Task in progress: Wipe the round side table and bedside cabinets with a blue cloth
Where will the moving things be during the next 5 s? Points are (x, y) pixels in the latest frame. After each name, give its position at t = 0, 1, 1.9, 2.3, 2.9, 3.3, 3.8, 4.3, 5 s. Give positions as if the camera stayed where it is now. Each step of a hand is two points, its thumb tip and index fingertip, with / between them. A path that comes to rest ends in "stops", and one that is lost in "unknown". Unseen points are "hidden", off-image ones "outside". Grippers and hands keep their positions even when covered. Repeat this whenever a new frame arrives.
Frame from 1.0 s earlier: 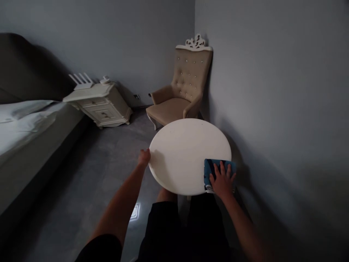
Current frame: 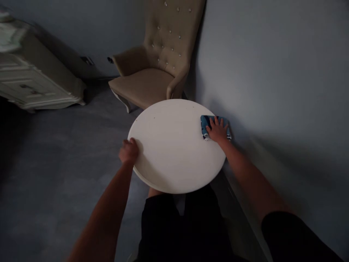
folded blue patterned cloth: (215, 128) (205, 113) (204, 171) (200, 116) (201, 139) (198, 172) (192, 107) (192, 140) (189, 133)
right hand: (206, 126)/(211, 118) (196, 112)/(199, 106) (193, 173)/(193, 158) (191, 114)/(194, 107) (191, 139)/(193, 129) (187, 175)/(186, 158) (182, 105)/(187, 100) (182, 141)/(185, 130) (178, 135)/(181, 126)

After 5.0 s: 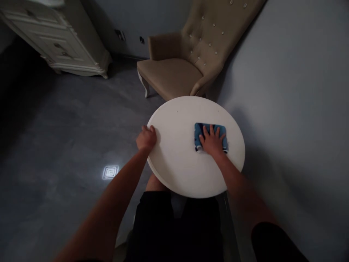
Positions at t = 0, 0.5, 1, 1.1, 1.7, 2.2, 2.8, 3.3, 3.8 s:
folded blue patterned cloth: (210, 138) (208, 117) (209, 157) (209, 157) (205, 157) (204, 158) (207, 107) (202, 186) (205, 131)
right hand: (200, 136)/(203, 127) (195, 112)/(201, 104) (202, 155)/(207, 143) (202, 160)/(202, 147) (191, 157)/(195, 142) (190, 158)/(194, 143) (197, 103)/(203, 98) (187, 185)/(189, 166) (193, 128)/(198, 119)

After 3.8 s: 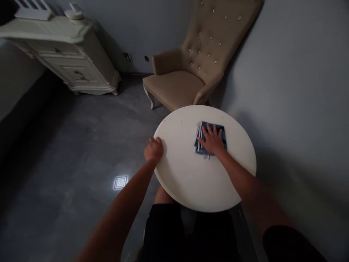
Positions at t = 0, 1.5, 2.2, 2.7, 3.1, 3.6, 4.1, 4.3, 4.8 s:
folded blue patterned cloth: (210, 139) (206, 119) (196, 165) (199, 135) (202, 111) (193, 176) (194, 136) (195, 113) (185, 138)
right hand: (199, 137)/(203, 126) (194, 118)/(199, 110) (182, 166)/(184, 150) (188, 134)/(190, 123) (192, 108)/(197, 102) (177, 176)/(179, 159) (182, 136)/(185, 125) (184, 112)/(189, 105) (173, 140)/(176, 128)

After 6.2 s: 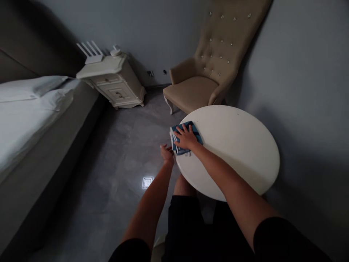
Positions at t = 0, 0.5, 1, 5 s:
folded blue patterned cloth: (185, 138) (219, 188) (261, 188) (200, 122)
left hand: (160, 147)/(167, 145) (162, 168)/(165, 171) unknown
right hand: (175, 142)/(174, 132) (204, 192)/(202, 175) (248, 183)/(249, 170) (189, 122)/(191, 114)

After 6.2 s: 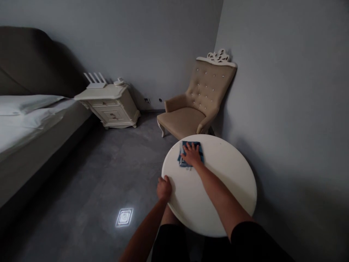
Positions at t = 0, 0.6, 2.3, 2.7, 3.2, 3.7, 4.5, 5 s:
folded blue patterned cloth: (190, 154) (216, 156) (180, 166) (244, 179) (183, 183) (236, 191) (177, 208) (255, 217)
left hand: (165, 176)/(166, 180) (165, 176)/(165, 180) (159, 178)/(159, 177) (161, 177)/(164, 179) unknown
right hand: (182, 154)/(184, 146) (206, 154)/(210, 147) (169, 169)/(171, 159) (232, 173)/(235, 165) (172, 185)/(175, 172) (216, 188)/(218, 176) (165, 217)/(164, 198) (247, 215)/(248, 200)

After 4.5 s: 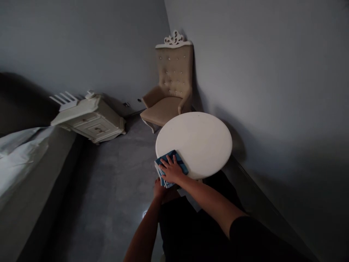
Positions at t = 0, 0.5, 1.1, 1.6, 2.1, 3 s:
folded blue patterned cloth: (171, 168) (229, 154) (178, 170) (219, 156) (222, 132) (171, 123)
right hand: (162, 176)/(159, 166) (223, 154)/(223, 145) (169, 180)/(166, 169) (210, 156)/(213, 145) (217, 129)/(223, 123) (163, 123)/(166, 122)

